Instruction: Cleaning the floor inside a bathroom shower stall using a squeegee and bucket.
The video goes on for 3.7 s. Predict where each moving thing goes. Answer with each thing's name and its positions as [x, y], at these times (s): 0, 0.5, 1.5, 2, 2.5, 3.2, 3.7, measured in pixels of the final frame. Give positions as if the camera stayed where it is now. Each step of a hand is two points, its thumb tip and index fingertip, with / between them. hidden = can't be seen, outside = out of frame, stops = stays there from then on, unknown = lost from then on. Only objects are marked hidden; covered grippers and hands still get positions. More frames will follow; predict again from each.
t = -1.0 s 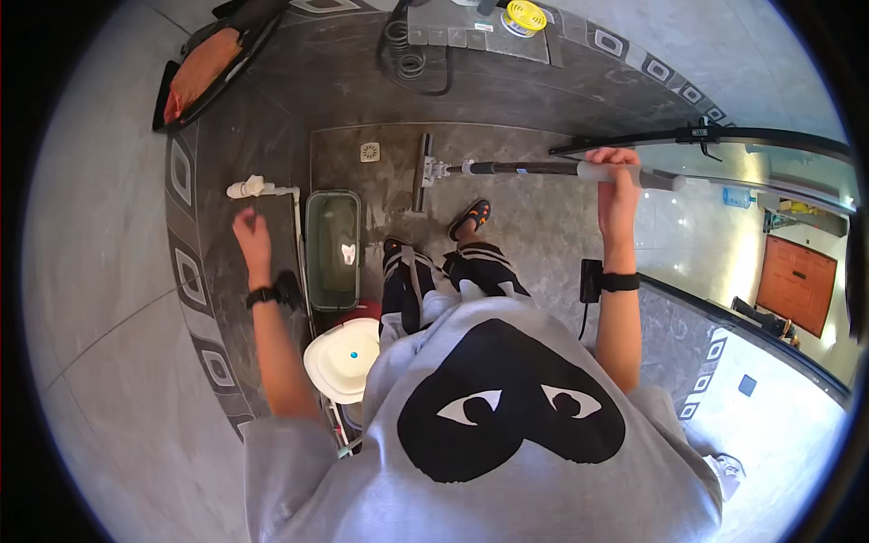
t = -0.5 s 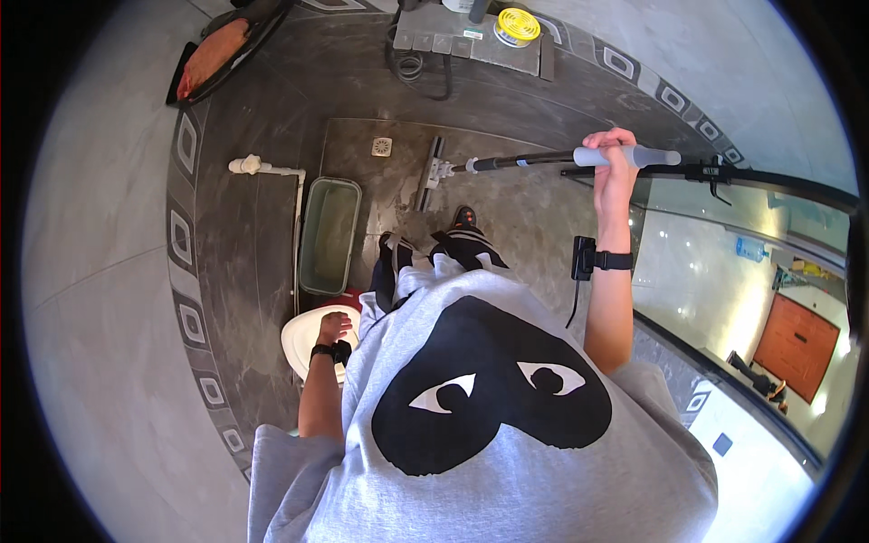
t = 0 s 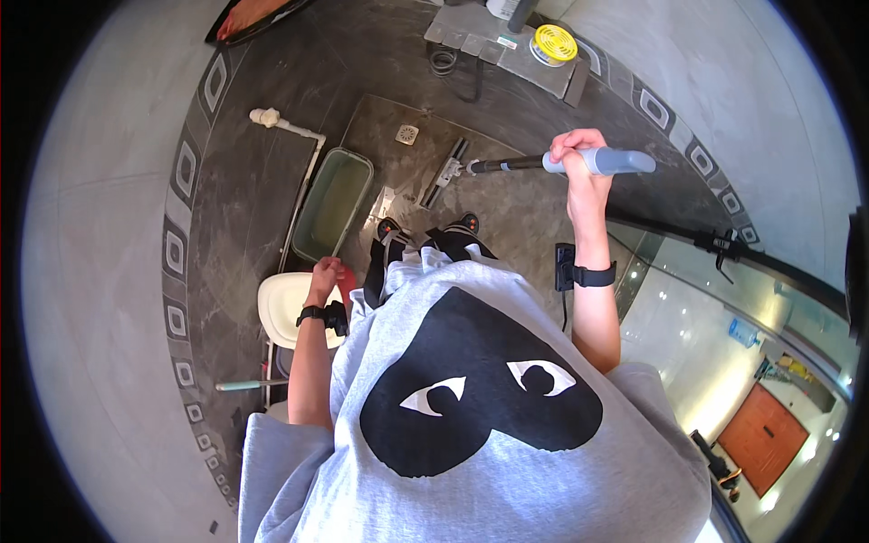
long-handled floor squeegee: [516, 164] [478, 167] [532, 211] [561, 207] [592, 189] [633, 196] [627, 217]
left hand: [336, 260]/[340, 261] [354, 266]/[358, 268] [324, 261]/[327, 264] [342, 232]/[344, 236] [406, 323]/[412, 319] [432, 321]/[436, 321] [470, 367]/[472, 364]
right hand: [561, 152]/[565, 142] [503, 152]/[517, 118] [605, 229]/[608, 219] [605, 222]/[622, 217] [618, 189]/[619, 183] [639, 187]/[645, 182] [631, 222]/[633, 214]

